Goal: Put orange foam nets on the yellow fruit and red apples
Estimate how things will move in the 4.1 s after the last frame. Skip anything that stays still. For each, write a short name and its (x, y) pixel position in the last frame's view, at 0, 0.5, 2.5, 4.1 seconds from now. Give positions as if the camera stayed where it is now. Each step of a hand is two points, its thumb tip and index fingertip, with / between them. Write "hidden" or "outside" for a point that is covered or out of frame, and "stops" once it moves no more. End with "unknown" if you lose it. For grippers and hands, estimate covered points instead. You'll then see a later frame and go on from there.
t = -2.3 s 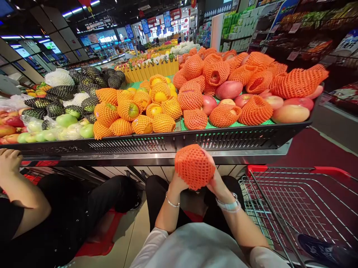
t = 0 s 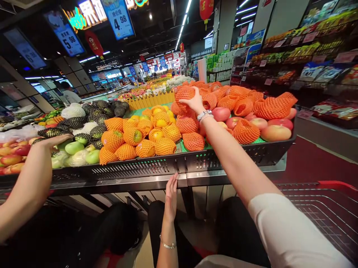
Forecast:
orange foam net: (185, 96) (174, 105) (176, 109) (176, 109)
orange foam net: hidden hidden (292, 165) (213, 187)
left hand: (166, 196)/(174, 177) (162, 189)/(173, 177) (179, 180)/(179, 176) (215, 201)/(213, 196)
right hand: (181, 102)/(191, 88) (170, 110)/(174, 97) (293, 165)/(294, 153) (210, 193)/(206, 185)

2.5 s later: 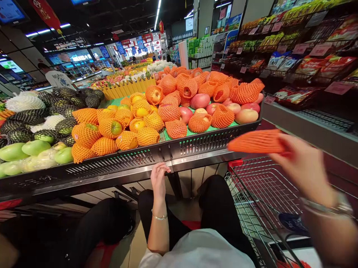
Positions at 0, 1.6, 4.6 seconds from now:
orange foam net: (256, 142) (195, 170) (168, 164)
left hand: (163, 168)/(164, 164) (197, 182)/(195, 178) (164, 159)/(163, 156)
right hand: (257, 142)/(258, 132) (192, 176)/(188, 169) (196, 116)/(204, 99)

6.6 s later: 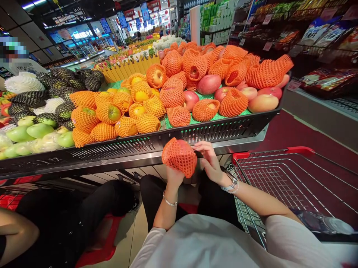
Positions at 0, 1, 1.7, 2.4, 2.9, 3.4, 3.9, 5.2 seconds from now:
orange foam net: (179, 157) (185, 153) (198, 147) (178, 157) (186, 155) (188, 150) (214, 35) (233, 63)
red mango: (182, 153) (185, 153) (198, 147) (177, 152) (186, 152) (188, 147) (214, 35) (237, 64)
right hand: (200, 160)/(193, 149) (202, 161)/(190, 141) (199, 159)/(203, 131) (190, 162)/(186, 146) (200, 158)/(191, 140) (192, 166)/(190, 140) (207, 52)/(226, 25) unknown

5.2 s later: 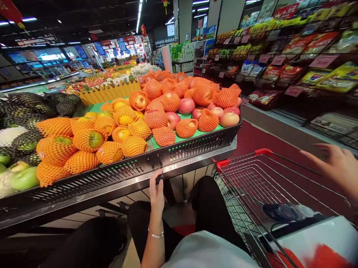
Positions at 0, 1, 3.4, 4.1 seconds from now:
orange foam net: (203, 94) (205, 95) (210, 100) (210, 100)
red mango: (206, 95) (209, 88) (210, 105) (210, 105)
orange foam net: hidden hidden (283, 156) (187, 194)
orange foam net: hidden hidden (340, 215) (279, 199)
left hand: (161, 180)/(161, 172) (168, 178)/(169, 171) (171, 183)/(174, 178) (182, 190)/(178, 182)

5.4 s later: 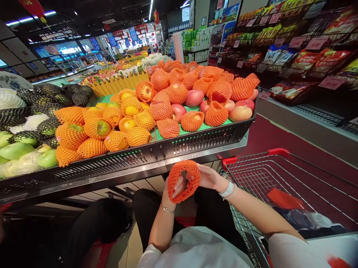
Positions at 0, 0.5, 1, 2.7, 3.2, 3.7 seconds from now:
orange foam net: (183, 181) (176, 177) (179, 178) hidden hidden (159, 117)
red mango: (178, 112) (178, 112) (178, 112) (176, 110) (179, 105) (181, 104)
right hand: (195, 167)/(184, 168) (182, 173)/(178, 170) (193, 163)/(192, 163) (174, 118)/(180, 105) (177, 113)/(184, 94) (182, 100)/(182, 94)

